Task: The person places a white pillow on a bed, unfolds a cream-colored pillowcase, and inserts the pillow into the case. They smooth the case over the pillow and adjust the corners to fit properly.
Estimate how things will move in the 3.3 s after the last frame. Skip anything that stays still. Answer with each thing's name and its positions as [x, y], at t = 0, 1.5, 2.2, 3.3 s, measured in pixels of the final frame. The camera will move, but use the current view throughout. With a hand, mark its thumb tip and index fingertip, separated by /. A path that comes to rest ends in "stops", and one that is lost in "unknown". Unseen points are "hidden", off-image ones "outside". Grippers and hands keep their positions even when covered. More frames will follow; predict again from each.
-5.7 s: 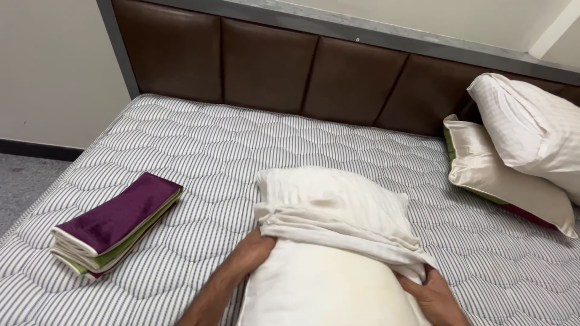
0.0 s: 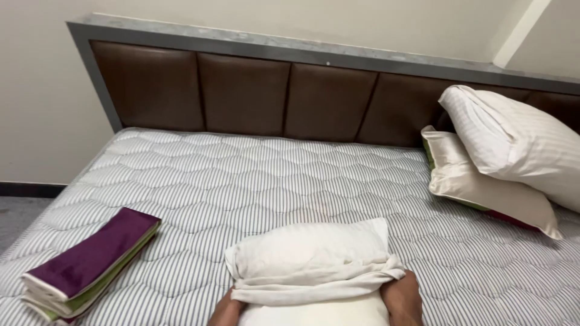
white cloth pillowcase: [313, 264] [313, 259] [304, 249] [307, 255]
plain white pillow: [315, 310] [309, 314] [300, 306] [311, 302]
left hand: [231, 313]/[236, 305] [241, 276]/[251, 284] [227, 248]/[236, 234] [230, 270]/[233, 262]
right hand: [384, 269]/[390, 273] [374, 278]/[398, 258] [371, 280]/[390, 243] [386, 291]/[387, 289]

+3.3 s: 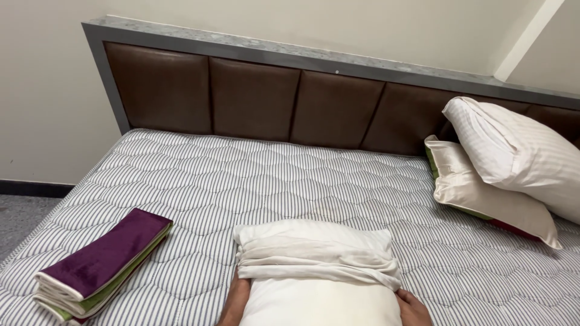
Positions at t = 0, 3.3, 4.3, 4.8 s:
white cloth pillowcase: [315, 254] [329, 273] [326, 266] [328, 259]
plain white pillow: [319, 301] [385, 300] [386, 294] [391, 294]
right hand: [393, 292]/[393, 291] [406, 256]/[400, 249] [401, 240]/[392, 226] [393, 226]/[390, 207]

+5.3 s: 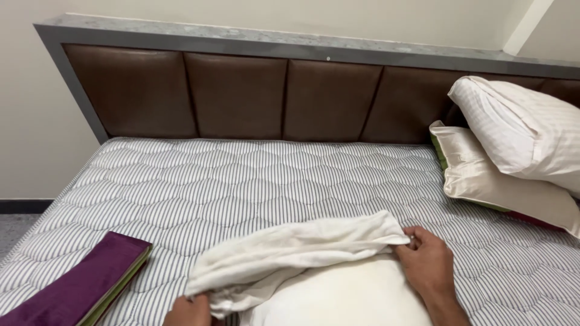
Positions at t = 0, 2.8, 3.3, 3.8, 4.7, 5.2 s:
white cloth pillowcase: [295, 254] [248, 230] stops
plain white pillow: [335, 297] [536, 259] outside outside stops
cream satin cushion with green front: hidden outside outside outside outside [524, 295]
right hand: [394, 239]/[402, 228] outside unknown

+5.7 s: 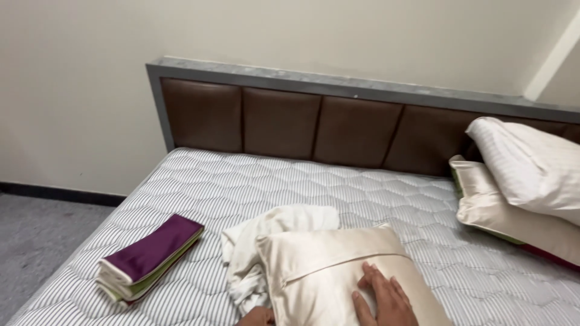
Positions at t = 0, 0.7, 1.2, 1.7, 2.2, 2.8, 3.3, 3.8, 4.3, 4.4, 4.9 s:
white cloth pillowcase: [258, 240] [258, 240] [258, 240] [258, 240] [258, 240] [258, 240] [258, 240] [277, 243] [142, 259] [153, 264] [117, 269]
cream satin cushion with green front: [349, 281] [326, 276] [320, 275] [334, 264] hidden hidden hidden hidden [314, 241] [314, 241] [331, 281]
stack of folded purple and green covers: [151, 258] [151, 258] [151, 258] [151, 258] [166, 255] [159, 174] [162, 182] stops
left hand: [282, 321]/[284, 321] [283, 297]/[271, 285] [286, 322]/[274, 293] [291, 303]/[289, 291] [150, 263]/[132, 277] [153, 179]/[143, 175] [164, 202]/[143, 190] [250, 262]/[252, 249] [108, 304]/[101, 276] [115, 291]/[101, 264] [283, 316]/[279, 318]
right hand: [358, 296]/[367, 264] outside/[325, 302] [283, 306]/[295, 300] [304, 294]/[315, 291] [191, 248]/[198, 265] [184, 167]/[194, 173] [198, 213]/[201, 199] [283, 234]/[276, 221] [187, 272]/[186, 258] [220, 274]/[221, 262] [306, 305]/[305, 275]

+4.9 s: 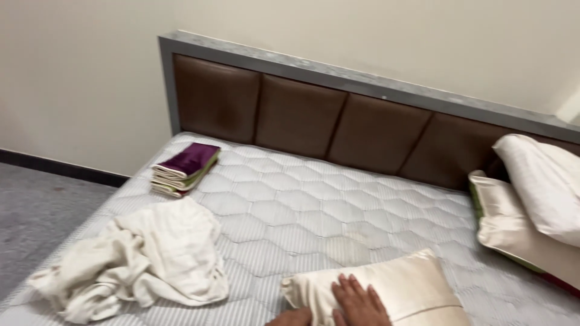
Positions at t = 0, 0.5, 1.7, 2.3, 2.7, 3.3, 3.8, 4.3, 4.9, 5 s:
cream satin cushion with green front: [381, 297] outside [368, 300] [360, 304] [362, 307] [358, 299] [354, 301] [357, 303] [361, 299] [361, 298]
left hand: [310, 321]/[305, 322] outside [291, 289]/[291, 286] [290, 290]/[282, 291] [287, 286]/[281, 287] [300, 295]/[298, 272] [299, 284]/[295, 282] [297, 282]/[293, 278] [298, 283]/[296, 277] [301, 286]/[303, 271]
right hand: [337, 313]/[336, 281] outside [302, 288]/[306, 286] [298, 294]/[304, 293] [308, 291]/[313, 289] [306, 296]/[312, 289] [311, 289]/[316, 284] stops

